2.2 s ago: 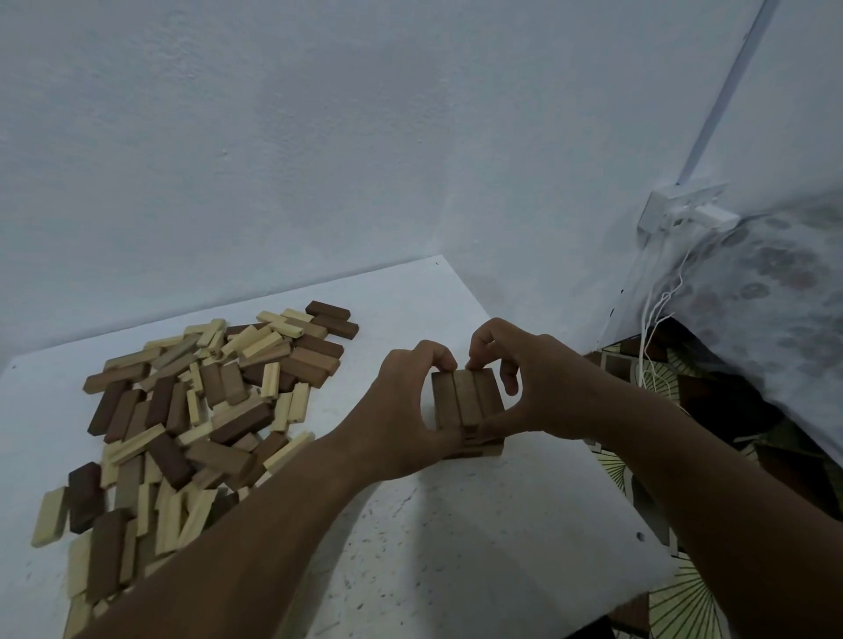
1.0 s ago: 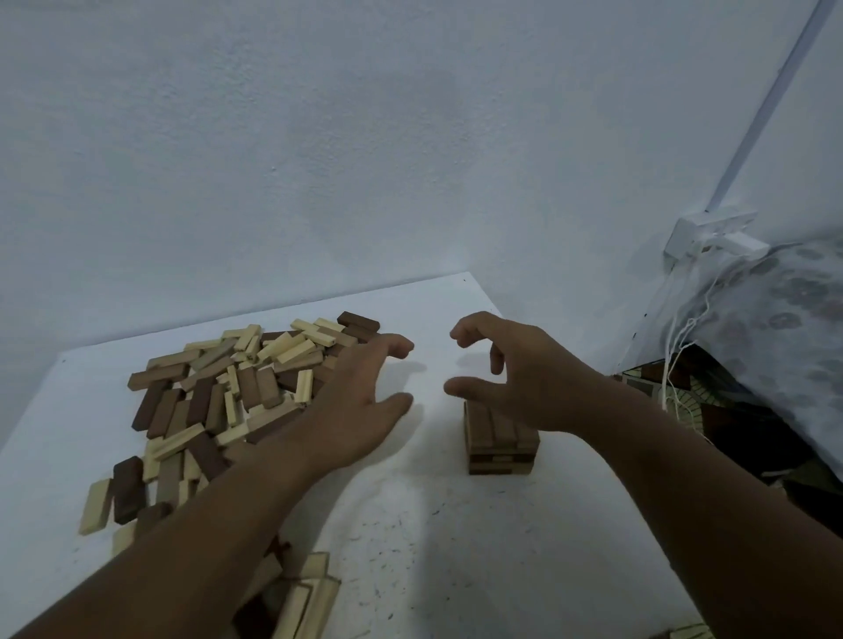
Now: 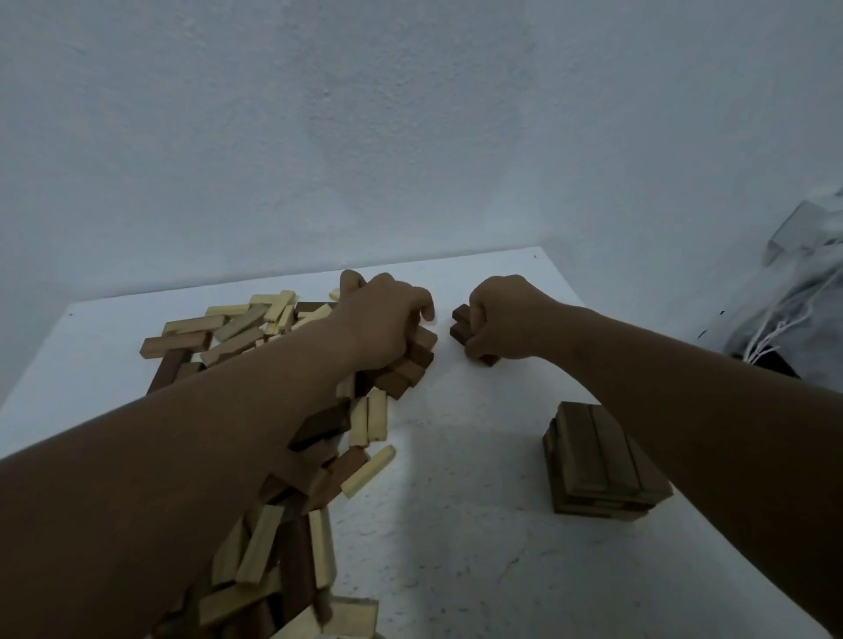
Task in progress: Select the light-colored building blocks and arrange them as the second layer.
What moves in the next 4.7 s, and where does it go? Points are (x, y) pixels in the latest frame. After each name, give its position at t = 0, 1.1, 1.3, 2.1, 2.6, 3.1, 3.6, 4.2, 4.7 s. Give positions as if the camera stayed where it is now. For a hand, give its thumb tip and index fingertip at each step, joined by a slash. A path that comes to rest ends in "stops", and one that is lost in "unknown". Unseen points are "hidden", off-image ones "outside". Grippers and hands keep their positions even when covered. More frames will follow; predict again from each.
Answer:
pair of dark brown wooden blocks: (468, 332) (545, 621) (551, 626) (524, 607) (525, 609) (520, 612) (521, 633) (599, 553) (643, 422)
tan wooden block: hidden (487, 615) (480, 612) (481, 621) (480, 621) (481, 629) outside (592, 609) (641, 461)
left hand: (395, 325)/(429, 321) (465, 605)/(492, 548) (453, 608)/(477, 565) (453, 603)/(491, 554) (464, 604)/(491, 550) (470, 612)/(487, 593) outside/(489, 603) (530, 624)/(487, 510) (608, 482)/(563, 403)
right hand: (475, 347)/(485, 333) outside/(527, 591) outside/(526, 577) outside/(502, 575) outside/(500, 576) outside/(495, 595) outside/(529, 626) outside/(676, 547) (664, 485)/(682, 393)

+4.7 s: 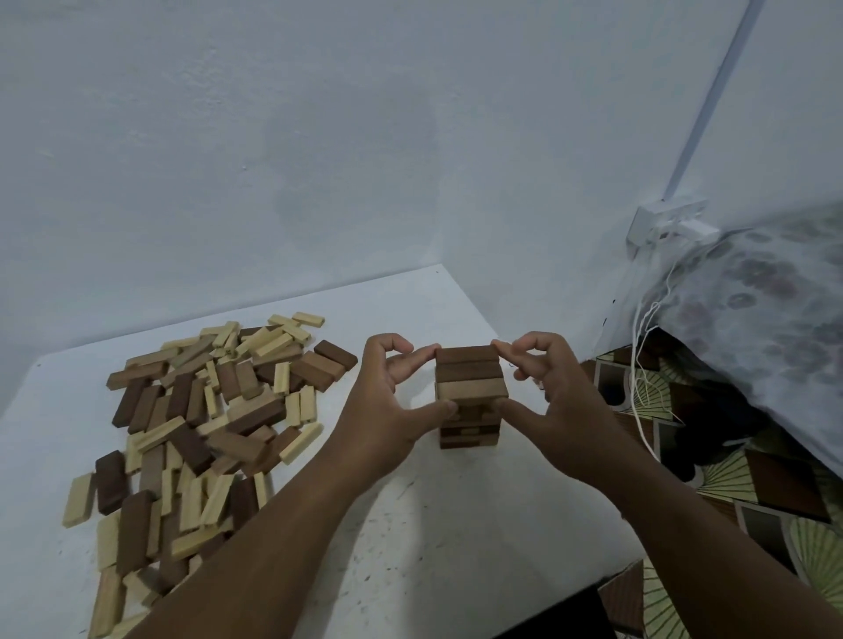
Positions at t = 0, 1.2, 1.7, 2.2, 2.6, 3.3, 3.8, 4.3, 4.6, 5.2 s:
pair of tan and dark wooden blocks: (331, 360) (331, 360) (331, 360) (331, 360) (331, 360) (339, 361) (382, 454) (397, 520) (403, 511) (468, 363)
brown wooden block: (312, 374) (312, 374) (312, 374) (312, 374) (312, 374) (337, 426) (358, 471) (372, 532) (367, 518) (434, 366)
left hand: (451, 405)/(416, 358) (439, 395)/(439, 364) (433, 400)/(437, 367) (435, 393)/(427, 365) (351, 354)/(372, 333) (324, 394)/(321, 392) (330, 470)/(358, 469) (394, 582)/(379, 549) (390, 558)/(363, 502) (457, 401)/(437, 323)
right hand: (492, 403)/(496, 341) (516, 400)/(499, 364) (515, 396)/(499, 361) (516, 386)/(507, 358) (443, 332)/(435, 302) (348, 400)/(330, 357) (374, 480)/(363, 476) (401, 574)/(398, 553) (401, 560)/(395, 508) (465, 405)/(471, 334)

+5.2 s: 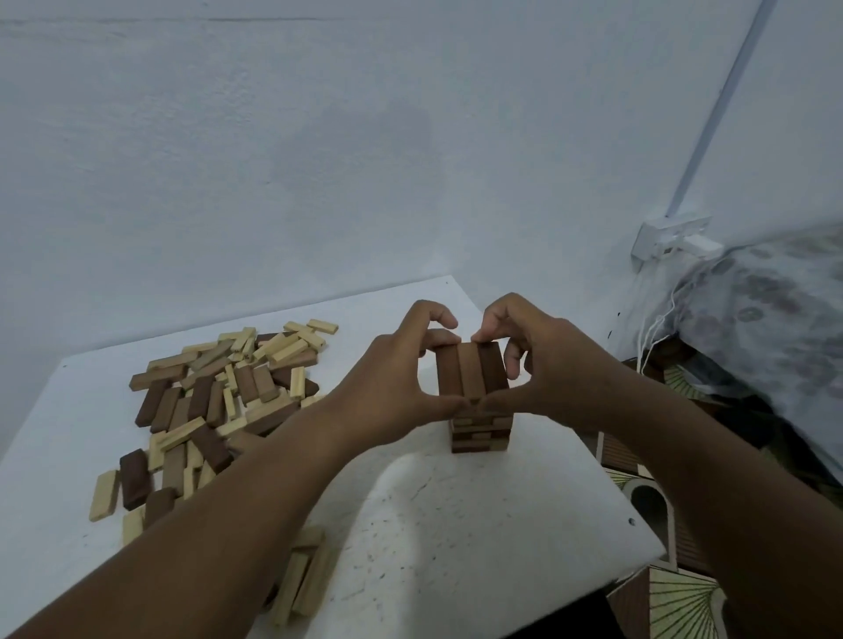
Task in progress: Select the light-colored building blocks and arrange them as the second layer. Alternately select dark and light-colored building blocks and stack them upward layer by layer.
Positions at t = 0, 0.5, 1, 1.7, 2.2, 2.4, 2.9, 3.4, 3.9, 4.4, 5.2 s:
dark brown wooden block: hidden hidden hidden hidden hidden (259, 337) (285, 339) (263, 320) (238, 322) (224, 350) (354, 520)
pair of tan wooden blocks: hidden hidden hidden hidden hidden hidden hidden hidden (296, 357) (326, 405) (406, 531)
left hand: (472, 405)/(453, 330) (481, 407)/(469, 325) (478, 410)/(468, 326) (436, 389)/(417, 303) (235, 351)/(249, 332) (233, 338)/(253, 322) (277, 337)/(277, 334) (242, 322)/(263, 309) (237, 329)/(237, 319) (229, 360)/(226, 349) (343, 518)/(340, 510)
right hand: (480, 409)/(485, 341) (490, 412)/(490, 342) (489, 414)/(485, 340) (438, 367)/(441, 312) (309, 355)/(292, 337) (281, 363)/(272, 326) (303, 362)/(307, 349) (291, 352)/(301, 351) (293, 352)/(312, 350) (325, 387)/(325, 379) (397, 527)/(430, 555)

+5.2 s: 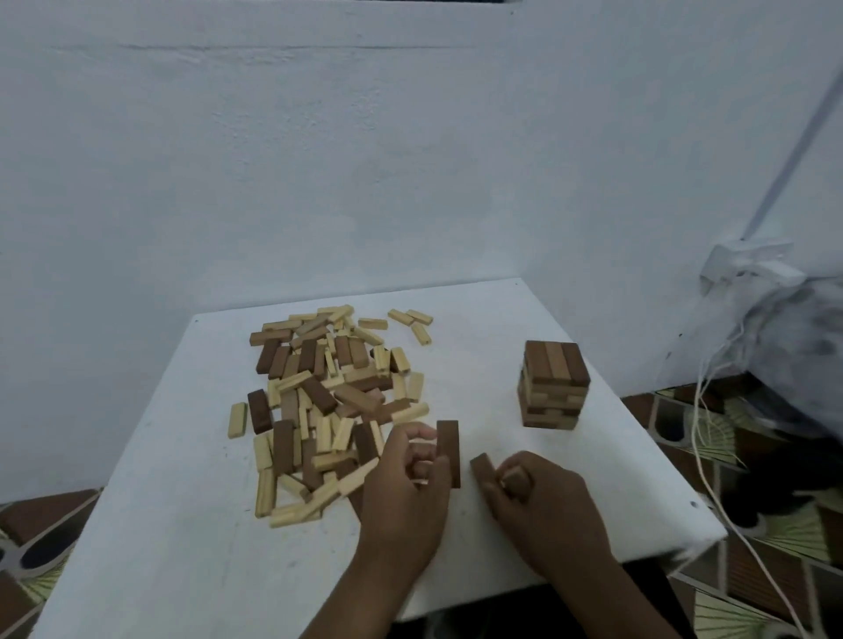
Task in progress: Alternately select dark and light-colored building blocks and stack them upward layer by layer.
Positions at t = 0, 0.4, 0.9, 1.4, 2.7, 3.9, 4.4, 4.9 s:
dark brown wooden block: (448, 452) (452, 484) (448, 483) (448, 486) (442, 496) (461, 521) (511, 407) (562, 352)
pair of tan wooden blocks: (486, 472) (506, 476) (484, 486) (475, 485) (468, 483) (460, 489) (508, 378) (558, 332)
left hand: (439, 449)/(441, 439) (455, 494)/(457, 464) (457, 504)/(462, 490) (456, 515)/(463, 493) (427, 517)/(443, 515) (432, 533)/(436, 492) (474, 419)/(445, 379) (532, 358)/(511, 326)
right hand: (480, 466)/(505, 495) (515, 471)/(524, 452) (492, 483)/(494, 480) (472, 512)/(478, 495) (445, 536)/(463, 481) (483, 533)/(483, 473) (535, 427)/(558, 383) (579, 366)/(599, 331)

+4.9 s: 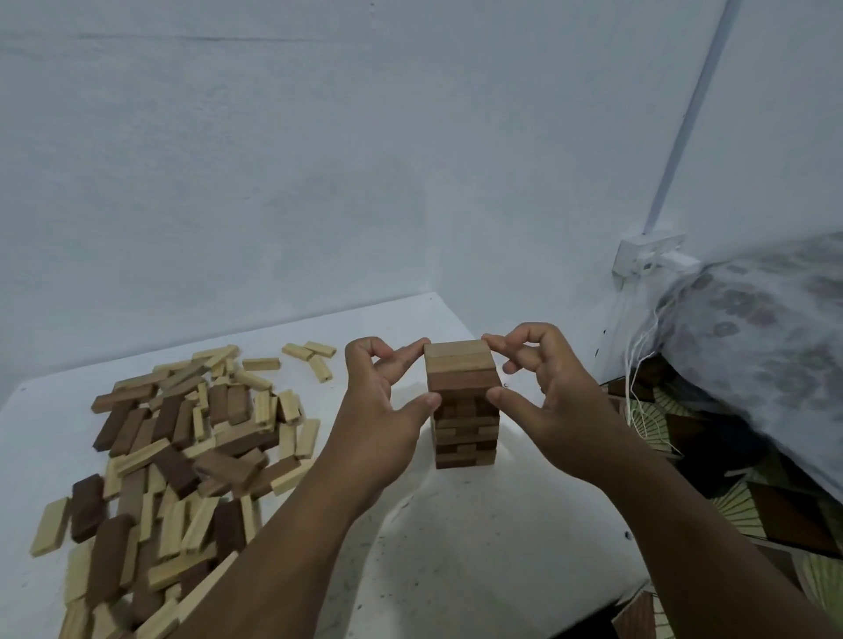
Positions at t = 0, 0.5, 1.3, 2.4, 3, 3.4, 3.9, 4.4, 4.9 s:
dark brown wooden block: hidden hidden hidden outside (170, 632) (163, 587) (132, 562) (330, 555) (335, 561)
tan wooden block: (225, 468) (225, 468) (225, 468) (225, 468) (222, 470) (211, 474) (233, 448) (374, 546) (369, 563)
dark brown wooden block: hidden hidden hidden (200, 560) (207, 525) (224, 501) (246, 472) (411, 561) (402, 528)
left hand: (432, 392)/(401, 357) (435, 402)/(406, 365) (410, 411)/(376, 363) outside/(166, 618) (193, 637)/(166, 605) (176, 611)/(135, 562) (137, 598)/(90, 570) (354, 603)/(339, 581) (364, 600)/(343, 580)
right hand: (488, 394)/(504, 350) (486, 404)/(498, 360) (480, 399)/(503, 337) (252, 637)/(260, 577) (214, 532)/(231, 496) (168, 481)/(227, 451) (215, 458)/(228, 458) (362, 566)/(384, 545) (402, 523)/(403, 472)

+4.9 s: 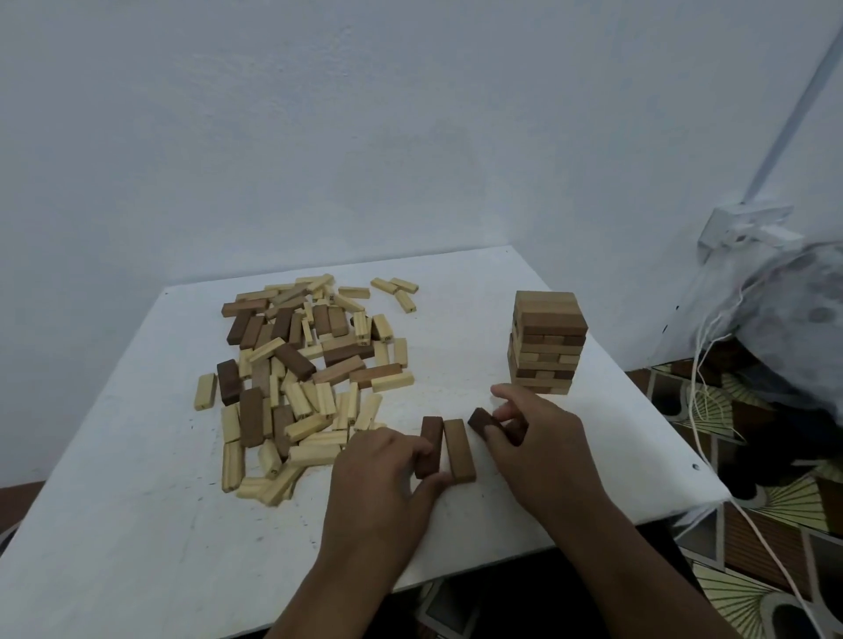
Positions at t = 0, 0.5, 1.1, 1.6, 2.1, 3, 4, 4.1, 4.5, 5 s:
dark brown wooden block: (429, 444) (430, 448) (433, 451) (457, 349) (541, 283) (535, 298) (522, 297) stops
tan wooden block: (458, 449) (451, 448) (452, 448) (481, 348) (565, 281) (557, 296) (543, 297) stops
dark brown wooden block: (490, 424) (472, 445) (473, 444) (507, 344) (590, 278) (579, 294) (565, 297) stops
light brown wooden block: (339, 370) (339, 370) (339, 370) (339, 370) (339, 370) (339, 370) (339, 370) (339, 370) (346, 366) (300, 322)
reddish brown wooden block: (377, 374) (377, 374) (377, 374) (377, 374) (377, 374) (377, 374) (377, 374) (377, 370) (378, 355) (369, 309)
left hand: (454, 475)/(436, 459) (445, 483)/(435, 462) (448, 482)/(427, 458) (470, 386)/(440, 320) (562, 308)/(540, 249) (557, 320)/(534, 264) (299, 353)/(306, 324) (292, 368)/(298, 345) (352, 364)/(337, 356) (279, 319)/(277, 302)
right hand: (487, 424)/(490, 384) (454, 471)/(460, 427) (457, 482)/(445, 408) (493, 393)/(493, 305) (572, 316)/(579, 239) (563, 330)/(565, 255) (364, 357)/(355, 344) (355, 370)/(353, 363) (368, 370)/(360, 364) (355, 310)/(348, 298)

